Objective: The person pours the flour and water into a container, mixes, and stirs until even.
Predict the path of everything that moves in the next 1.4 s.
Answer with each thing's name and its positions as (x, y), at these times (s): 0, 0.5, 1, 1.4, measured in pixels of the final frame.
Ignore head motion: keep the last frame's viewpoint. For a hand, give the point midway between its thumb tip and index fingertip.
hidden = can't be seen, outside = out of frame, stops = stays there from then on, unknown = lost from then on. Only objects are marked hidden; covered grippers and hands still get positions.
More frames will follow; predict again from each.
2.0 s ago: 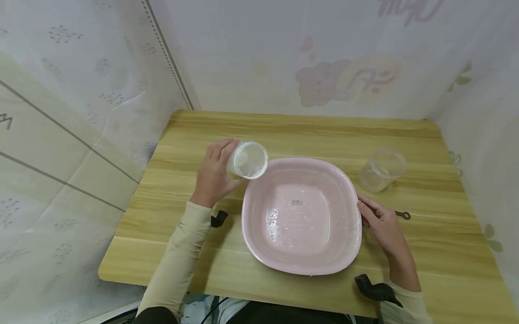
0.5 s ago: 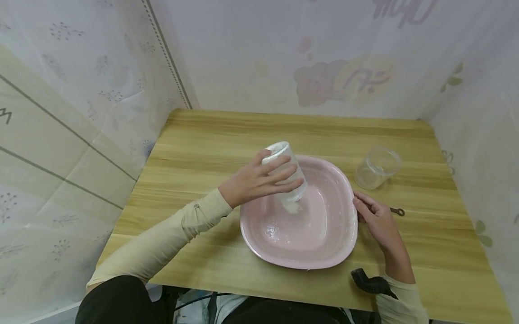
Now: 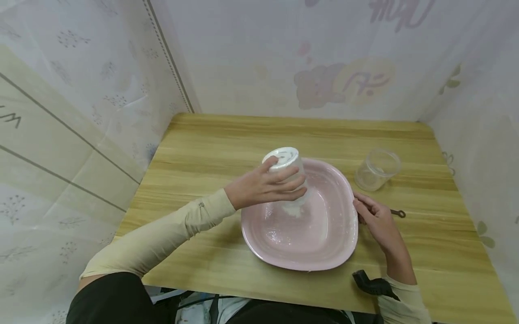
flour-dusted clear plastic jar: (286, 174) (289, 181) (288, 182) (286, 185)
left hand: (286, 182) (286, 186) (288, 189) (286, 198)

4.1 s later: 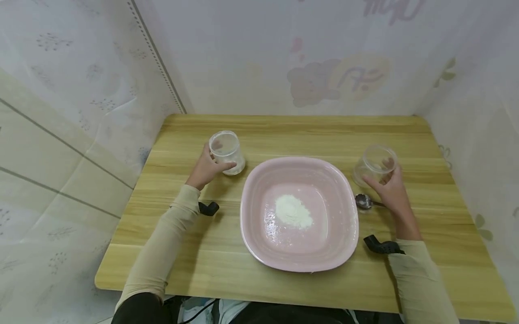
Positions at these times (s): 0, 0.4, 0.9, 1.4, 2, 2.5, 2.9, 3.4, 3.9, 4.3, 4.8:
clear plastic water jar: (375, 167) (375, 167) (373, 166) (372, 167) (367, 155) (342, 162) (330, 170) (324, 172) (319, 176) (317, 174) (319, 170)
left hand: (219, 150) (227, 153) (225, 174) (241, 184) (241, 183) unknown
right hand: (373, 166) (371, 165) (367, 164) (368, 164) (358, 157) (339, 164) (329, 169) (324, 171) (317, 173) (317, 171) (318, 167)

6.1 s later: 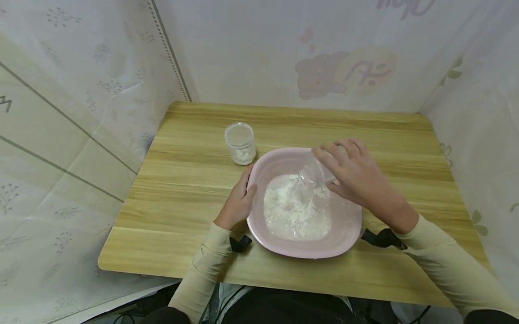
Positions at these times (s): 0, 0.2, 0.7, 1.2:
clear plastic water jar: (323, 168) (326, 160) (342, 161) (375, 143)
right hand: (316, 167) (322, 159) (340, 161) (365, 142)

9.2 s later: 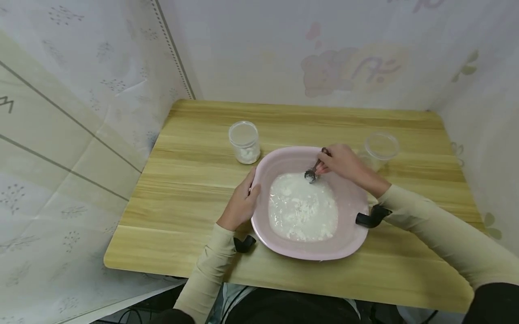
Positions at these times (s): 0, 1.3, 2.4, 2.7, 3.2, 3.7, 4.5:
small metal spoon: (316, 166) (323, 211) (288, 176) (283, 197) (316, 202) (308, 180) (317, 187)
right hand: (313, 160) (314, 200) (280, 178) (278, 198) (308, 198) (301, 180) (312, 182)

